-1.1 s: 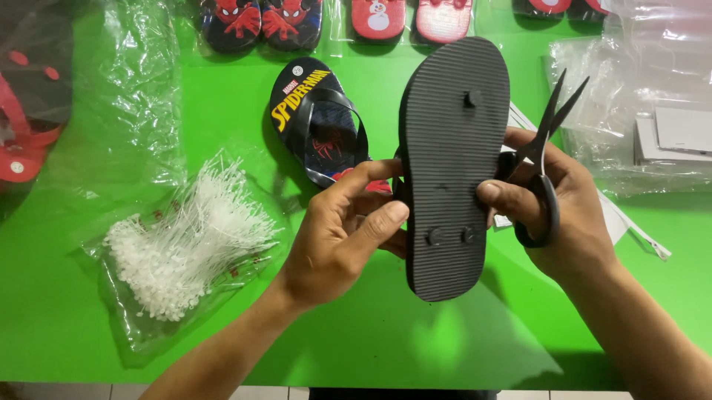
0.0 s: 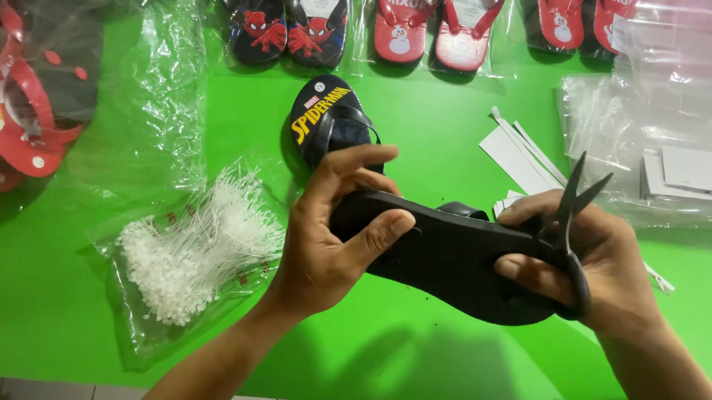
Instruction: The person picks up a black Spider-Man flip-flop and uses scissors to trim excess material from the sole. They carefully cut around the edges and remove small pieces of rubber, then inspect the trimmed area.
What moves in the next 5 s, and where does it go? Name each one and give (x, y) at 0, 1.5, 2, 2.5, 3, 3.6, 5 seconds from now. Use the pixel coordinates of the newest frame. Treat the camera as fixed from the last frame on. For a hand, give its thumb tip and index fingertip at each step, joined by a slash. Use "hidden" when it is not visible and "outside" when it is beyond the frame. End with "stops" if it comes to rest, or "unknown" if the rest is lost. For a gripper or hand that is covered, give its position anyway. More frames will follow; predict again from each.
black flip-flop with ribbed sole: (456, 258) (438, 303) (463, 307) (425, 258) (430, 257) (419, 257) (428, 290)
black-handled scissors: (562, 231) (509, 257) (523, 246) (502, 304) (501, 298) (487, 294) (501, 305)
left hand: (405, 217)/(388, 155) (398, 204)/(391, 230) (436, 234)/(430, 237) (398, 204)/(384, 210) (399, 212)/(382, 220) (386, 209)/(374, 217) (412, 231)/(400, 232)
right hand: (506, 268)/(509, 228) (451, 297)/(457, 258) (469, 276)/(467, 244) (533, 342)/(459, 345) (511, 332)/(462, 335) (490, 328)/(452, 323) (545, 335)/(489, 348)

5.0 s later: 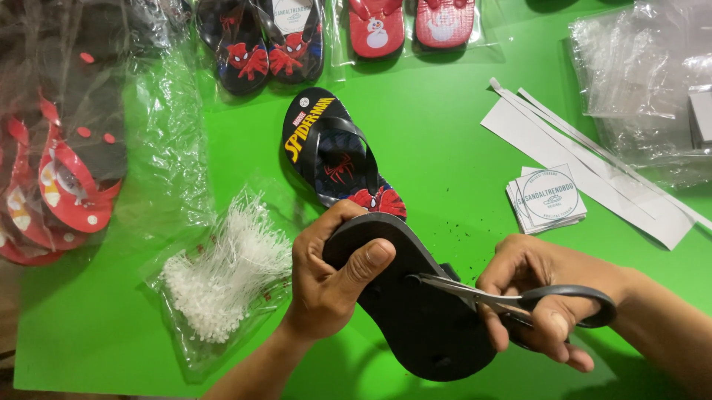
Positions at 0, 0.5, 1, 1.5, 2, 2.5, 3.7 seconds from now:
black flip-flop with ribbed sole: (414, 298) (406, 302) (398, 299) (395, 298) (397, 295) (382, 291) (411, 293)
black-handled scissors: (506, 302) (497, 310) (492, 316) (494, 311) (491, 299) (481, 302) (504, 266)
left hand: (387, 242)/(383, 241) (384, 243)/(382, 238) (386, 249)/(382, 239) (391, 252)/(383, 243) (380, 227)/(377, 235) (366, 225)/(370, 232) (347, 222)/(372, 188)
right hand: (547, 336)/(502, 346) (520, 352)/(495, 353) (509, 369)/(488, 355) (513, 361)/(490, 350) (486, 348)/(487, 334) (458, 348)/(459, 312) (470, 292)/(471, 267)

